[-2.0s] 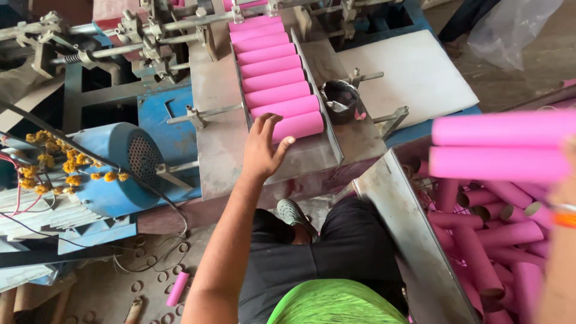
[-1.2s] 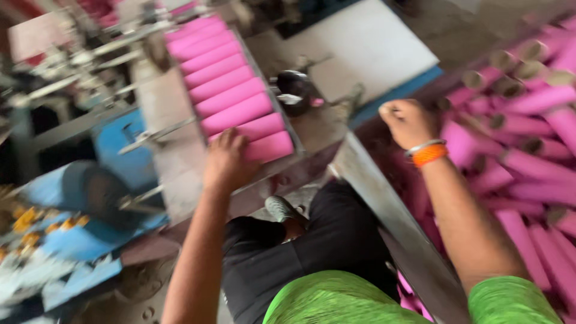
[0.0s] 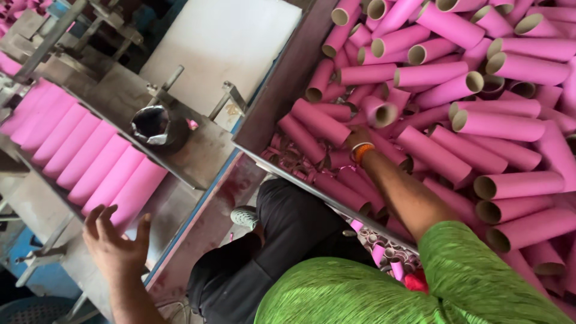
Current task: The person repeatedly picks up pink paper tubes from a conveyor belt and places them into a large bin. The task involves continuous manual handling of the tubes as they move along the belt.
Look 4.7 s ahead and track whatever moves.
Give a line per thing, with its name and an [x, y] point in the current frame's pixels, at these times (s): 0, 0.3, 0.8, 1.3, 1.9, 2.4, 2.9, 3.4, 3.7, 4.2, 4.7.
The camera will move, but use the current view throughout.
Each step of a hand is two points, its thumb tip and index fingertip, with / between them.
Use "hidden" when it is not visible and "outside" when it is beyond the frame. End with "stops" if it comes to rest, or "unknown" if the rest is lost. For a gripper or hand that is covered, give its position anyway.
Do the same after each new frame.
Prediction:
pair of pink paper tubes: [311, 131] [341, 108] [186, 161] [140, 206] [130, 210] [103, 190] stops
pair of pink paper tubes: hidden hidden hidden hidden hidden hidden hidden [287, 58] [181, 167] [134, 217] [127, 204]
left hand: [146, 216]/[113, 210] [143, 222]/[106, 216] [126, 231]/[84, 222] [169, 229]/[108, 203] [151, 227]/[105, 209] [145, 227]/[104, 214] [145, 224]/[101, 213] [126, 219]/[96, 212] [117, 224]/[88, 216] [163, 227]/[120, 208] [142, 229]/[116, 217]
right hand: [348, 133]/[343, 129] [367, 98]/[358, 91] [204, 129]/[195, 104] [168, 170]/[154, 167] [330, 150]/[330, 132] [283, 129]/[280, 120] [313, 124]/[319, 115] [302, 26]/[297, 13] [190, 132]/[177, 111] [158, 178]/[153, 170] [389, 129]/[389, 121]

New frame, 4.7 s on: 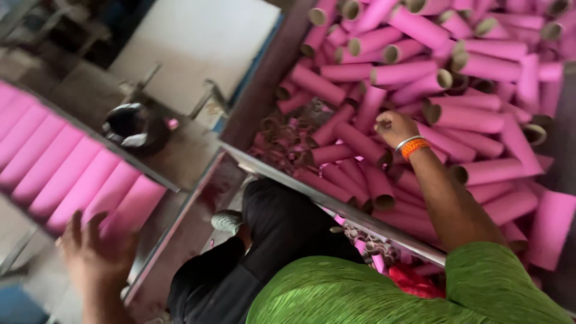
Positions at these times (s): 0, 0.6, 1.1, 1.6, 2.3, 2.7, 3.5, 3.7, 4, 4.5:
pair of pink paper tubes: [119, 205] [116, 211] [81, 182] stops
pink paper tube: hidden hidden hidden [358, 144] [148, 206] [146, 224] [100, 191] stops
pink paper tube: hidden hidden hidden [303, 111] [274, 211] [159, 206] [134, 213] [121, 201] stops
left hand: [132, 232]/[104, 221] [120, 236]/[95, 234] [122, 229]/[94, 225] [153, 239]/[91, 222] [141, 246]/[104, 230] [168, 233]/[134, 203] [129, 230]/[103, 225] [126, 227]/[102, 225] [120, 228]/[96, 228] [134, 230]/[110, 227]
right hand: [375, 128]/[375, 121] [387, 163]/[370, 141] [363, 155]/[363, 139] [340, 130]/[325, 120] [271, 208]/[247, 154] [167, 218]/[164, 187] [347, 163]/[344, 143] [333, 147]/[336, 135] [343, 132]/[341, 126] [345, 108]/[338, 108]

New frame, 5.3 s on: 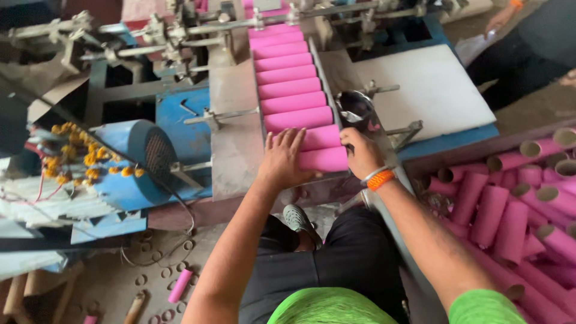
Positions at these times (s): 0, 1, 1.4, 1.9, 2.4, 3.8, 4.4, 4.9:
pair of pink paper tubes: [315, 148] [314, 138] [311, 108] stops
pair of pink paper tubes: hidden hidden [466, 181] [508, 164] [345, 149] [298, 139] [297, 111] [297, 111]
pair of pink paper tubes: hidden hidden hidden hidden hidden [488, 222] [465, 237] [534, 199]
left hand: [321, 177]/[303, 129] [304, 158]/[296, 133] [308, 155]/[299, 131] [309, 148]/[296, 127] [303, 141]/[292, 125] [301, 155]/[296, 135] [296, 148]/[287, 126] [307, 151]/[297, 125]
right hand: [344, 149]/[341, 136] [486, 184]/[482, 168] [481, 194]/[477, 186] [562, 174]/[562, 168] [376, 134]/[377, 121] [507, 252]/[521, 239] [495, 240]/[494, 235] outside

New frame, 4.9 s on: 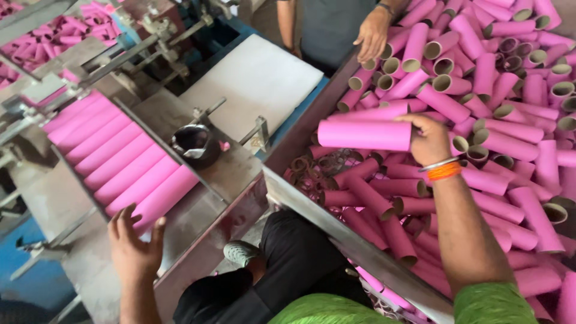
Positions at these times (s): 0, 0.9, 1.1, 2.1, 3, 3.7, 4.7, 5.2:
pair of pink paper tubes: [366, 127] [170, 221] [166, 224] [147, 175] stops
pair of pink paper tubes: hidden hidden hidden hidden [331, 150] [291, 116] [169, 199] [129, 178]
left hand: [164, 218]/[133, 204] [188, 249]/[166, 220] [176, 256]/[157, 226] [184, 229]/[142, 197] [179, 227]/[141, 203] [167, 222]/[123, 207] [182, 227]/[150, 199] [179, 226]/[149, 202]
right hand: [402, 129]/[396, 121] [203, 191]/[190, 195] [201, 191]/[186, 199] [352, 143]/[358, 131] [339, 128]/[343, 124] [323, 94]/[325, 78] [348, 169]/[355, 150] [344, 162]/[344, 154]

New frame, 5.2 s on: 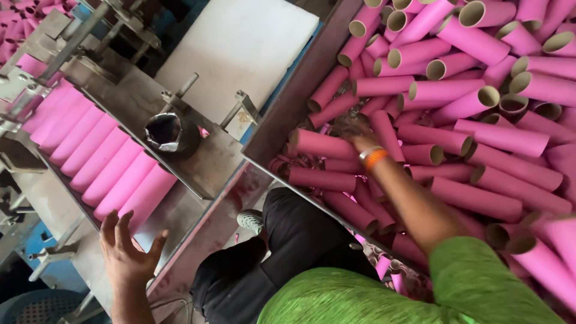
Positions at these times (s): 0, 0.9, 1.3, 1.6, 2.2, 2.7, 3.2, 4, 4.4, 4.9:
pair of pink paper tubes: [331, 153] [241, 218] [179, 282] [186, 285] [142, 215] [115, 194] stops
pair of pink paper tubes: hidden hidden hidden hidden hidden hidden hidden [357, 185] [388, 146] [182, 173]
left hand: [165, 233]/[129, 214] [193, 254]/[168, 216] [104, 309]/[115, 278] [76, 320]/[77, 304] outside outside [185, 285]/[181, 285] [136, 221]/[113, 220] [148, 227]/[125, 214] [144, 250]/[90, 221]
right hand: [346, 138]/[346, 127] [301, 175]/[298, 138] [243, 214]/[240, 199] [238, 247]/[239, 235] [164, 173]/[156, 158] [243, 127]/[242, 115] [389, 161]/[389, 141] [383, 196]/[384, 195] [401, 147]/[398, 142] [197, 142]/[178, 122]

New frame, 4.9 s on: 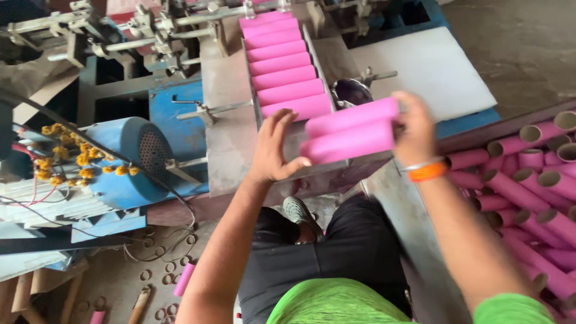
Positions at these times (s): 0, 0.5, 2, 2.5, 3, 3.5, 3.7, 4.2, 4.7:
pair of pink paper tubes: [351, 131] [302, 129] [290, 93] stops
pair of pink paper tubes: hidden hidden [435, 227] [509, 182] [305, 136] [292, 125] [296, 121] [300, 113] [300, 113]
left hand: [314, 163]/[294, 113] [296, 163]/[295, 117] [291, 149]/[285, 113] [290, 147]/[271, 114] [311, 165]/[301, 111] [299, 154]/[296, 125] [294, 152]/[291, 115] [289, 141]/[276, 122] [296, 142]/[287, 122]
right hand: [389, 120]/[395, 96] [394, 152]/[403, 125] [408, 222]/[402, 214] [534, 185]/[536, 180] [326, 123]/[328, 122] [486, 199]/[489, 195] [490, 239]/[501, 234] [456, 192]/[458, 187] [445, 186]/[448, 173]

